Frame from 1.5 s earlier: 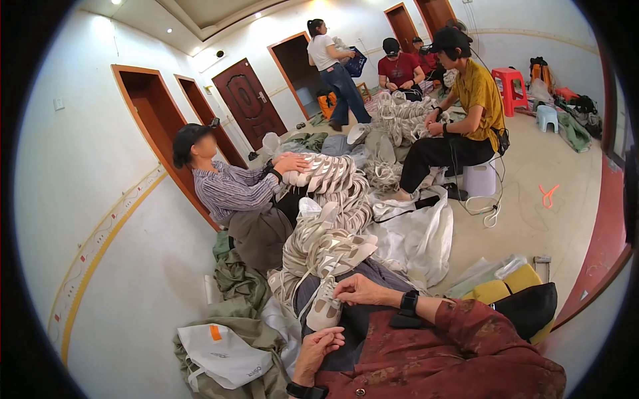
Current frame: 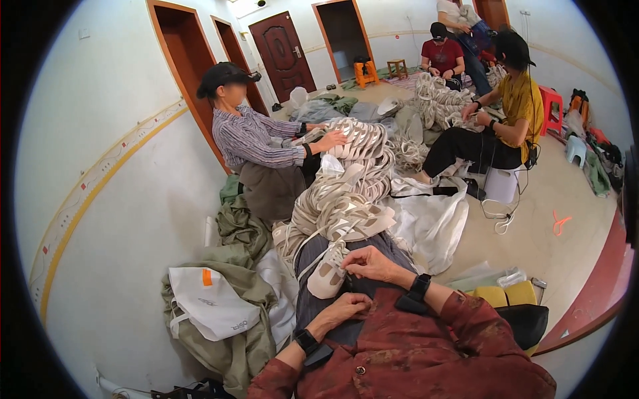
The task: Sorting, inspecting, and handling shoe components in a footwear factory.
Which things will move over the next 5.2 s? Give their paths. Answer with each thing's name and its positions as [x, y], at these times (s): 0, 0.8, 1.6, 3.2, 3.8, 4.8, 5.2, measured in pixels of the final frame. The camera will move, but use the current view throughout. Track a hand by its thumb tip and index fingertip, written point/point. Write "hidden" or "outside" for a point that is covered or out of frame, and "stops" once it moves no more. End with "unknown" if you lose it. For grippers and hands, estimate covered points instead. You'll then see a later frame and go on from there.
left hand: [369, 305]/[372, 308] [372, 304]/[375, 308] [371, 306]/[372, 311] [352, 304]/[353, 305] [367, 301]/[366, 308] stops
right hand: [347, 269]/[342, 269] [389, 241]/[385, 240] [416, 293]/[413, 287] [395, 285]/[399, 287] [398, 285]/[402, 284] [393, 259]/[393, 259] [357, 261]/[353, 253]

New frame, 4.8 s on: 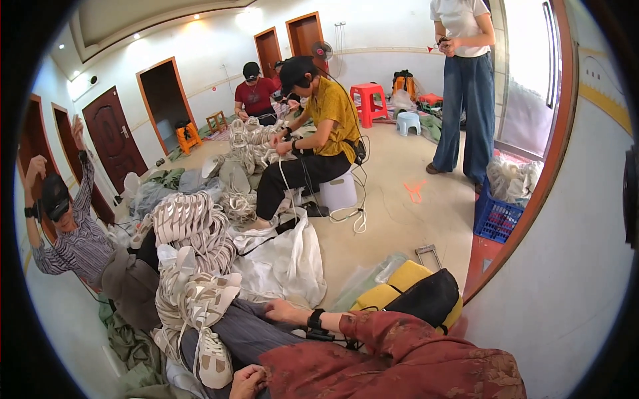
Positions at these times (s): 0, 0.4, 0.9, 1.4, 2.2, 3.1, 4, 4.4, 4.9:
right hand: [268, 314]/[269, 314] [230, 337]/[222, 332] [238, 346]/[237, 346] [241, 351]/[239, 351] [244, 350]/[245, 350] [244, 349]/[244, 349] stops

